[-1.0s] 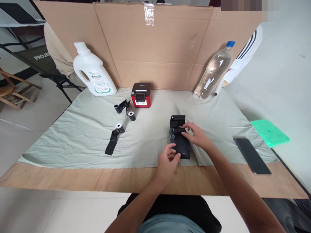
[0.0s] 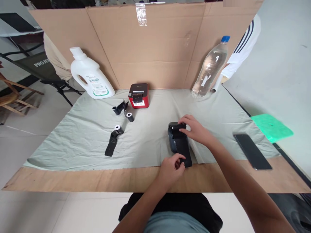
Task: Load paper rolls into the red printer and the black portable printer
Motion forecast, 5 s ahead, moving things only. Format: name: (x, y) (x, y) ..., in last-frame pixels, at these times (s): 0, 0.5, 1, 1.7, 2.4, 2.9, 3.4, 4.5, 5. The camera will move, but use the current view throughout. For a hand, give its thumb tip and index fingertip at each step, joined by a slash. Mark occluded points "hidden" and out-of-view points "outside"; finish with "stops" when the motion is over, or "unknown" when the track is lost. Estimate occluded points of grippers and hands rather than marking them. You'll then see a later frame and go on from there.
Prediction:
black portable printer: (177, 137) (177, 139) (177, 139) (175, 138) (181, 97) stops
red printer with black lid: (139, 96) (139, 96) (139, 96) (139, 96) (139, 96) (139, 95) (148, 97) (166, 129) (165, 130)
left hand: (183, 164)/(186, 160) (184, 164)/(187, 160) (184, 164)/(186, 161) (183, 165)/(186, 156) (178, 166)/(184, 156) (129, 91)/(129, 92) (137, 99)/(138, 97) (154, 140)/(157, 139) (152, 140)/(157, 138)
right hand: (180, 128)/(178, 125) (178, 135)/(171, 127) (177, 135)/(173, 126) (170, 141)/(175, 127) (177, 97)/(183, 90) (141, 102)/(146, 87) unknown

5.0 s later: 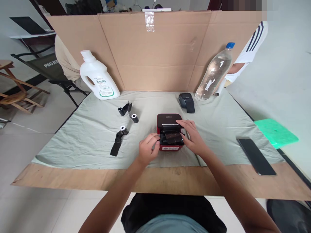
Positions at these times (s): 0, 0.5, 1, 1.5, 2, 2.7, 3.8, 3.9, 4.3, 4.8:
red printer with black lid: (170, 132) (169, 131) (169, 132) (168, 131) (167, 135) (166, 123) (166, 128) stops
black paper roll with white core: hidden (169, 132) (168, 129) (176, 118) (144, 113) (116, 122) (118, 120) stops
black paper roll with white core: (135, 118) (135, 118) (135, 118) (135, 118) (135, 118) hidden (170, 129) (175, 128) (170, 125) (168, 128)
left hand: (157, 142)/(161, 140) (160, 143)/(162, 135) (160, 143)/(162, 135) (158, 142)/(161, 135) (156, 140)/(158, 132) (156, 137)/(157, 134) (156, 146)/(154, 132) (160, 150)/(157, 134) (169, 161)/(169, 148) (164, 147)/(170, 143)
right hand: (180, 133)/(174, 122) (183, 138)/(174, 135) (168, 130)/(167, 130) (176, 120)/(173, 115) (136, 108)/(140, 111) (116, 122)/(115, 120) (169, 137)/(159, 125) (175, 134)/(168, 123) (172, 125)/(167, 123) (169, 127)/(164, 126)

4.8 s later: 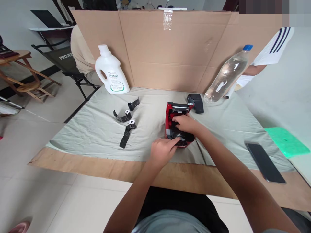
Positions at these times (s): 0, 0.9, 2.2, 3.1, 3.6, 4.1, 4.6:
red printer with black lid: (178, 126) (179, 128) (179, 127) (177, 119) (167, 97) (158, 94) (157, 95)
left hand: (173, 143)/(179, 140) (174, 149)/(182, 149) (169, 129)/(167, 120) (166, 125)/(165, 116) unknown
right hand: (178, 125)/(173, 124) (190, 124)/(190, 120) (188, 128)/(189, 118) (182, 133)/(188, 117) (170, 106)/(173, 95) (160, 100)/(164, 90) (159, 100)/(164, 91)

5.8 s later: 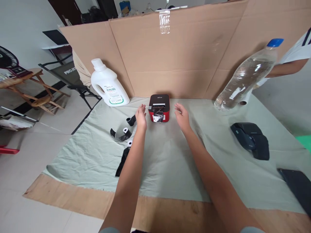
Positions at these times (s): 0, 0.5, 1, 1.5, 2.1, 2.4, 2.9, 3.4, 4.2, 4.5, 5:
black portable printer: (248, 137) (248, 137) (248, 137) (248, 136) (250, 136) (249, 138) (194, 157) (199, 166) (202, 169) stops
left hand: (142, 106)/(144, 103) (149, 109)/(150, 105) (144, 107)/(143, 101) (198, 152)/(202, 149) (197, 180)/(202, 166) (195, 177)/(200, 164) (183, 156)/(183, 142) (187, 165)/(189, 151) (185, 169)/(191, 160) stops
right hand: (175, 111)/(174, 103) (169, 116)/(168, 107) (200, 113)/(199, 106) (241, 140)/(264, 129) (241, 140)/(268, 133) (239, 141)/(267, 134) (185, 161)/(207, 147) (189, 171)/(211, 160) (208, 165)/(212, 152) (210, 166)/(209, 154) (214, 166)/(209, 152)

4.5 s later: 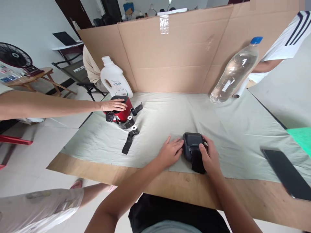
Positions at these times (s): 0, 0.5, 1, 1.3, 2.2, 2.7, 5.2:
black paper roll with white core: hidden hidden hidden hidden hidden (193, 139) (146, 116)
black paper roll with white core: (135, 130) (135, 130) (135, 130) (135, 130) (135, 130) (135, 130) (142, 125)
right hand: (200, 143)/(201, 136) (203, 143)/(201, 134) (206, 142)/(202, 134) (207, 142)/(203, 134) (215, 145)/(208, 138) (200, 136)/(195, 135) (141, 126)/(137, 120)

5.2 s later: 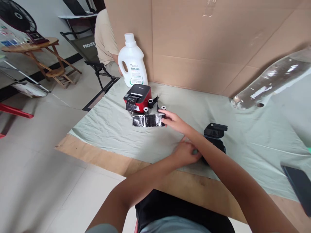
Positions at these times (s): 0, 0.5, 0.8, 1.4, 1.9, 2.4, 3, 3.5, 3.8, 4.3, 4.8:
black portable printer: hidden (214, 148) (213, 148) (214, 149) (216, 150) (218, 152) (213, 150) (214, 151) (215, 152) (251, 126) (250, 127)
black paper roll with white core: (162, 120) (229, 148) (213, 141) (214, 143) (214, 143) hidden hidden hidden hidden hidden hidden
right hand: (162, 121)/(157, 114) (231, 148)/(221, 142) (216, 142)/(209, 138) (219, 162)/(218, 151) (225, 172)/(219, 167) (221, 175)/(217, 168) (222, 147)/(217, 138) (228, 157)/(223, 146) (205, 161)/(229, 147) (243, 133)/(251, 129) (239, 135)/(250, 137)

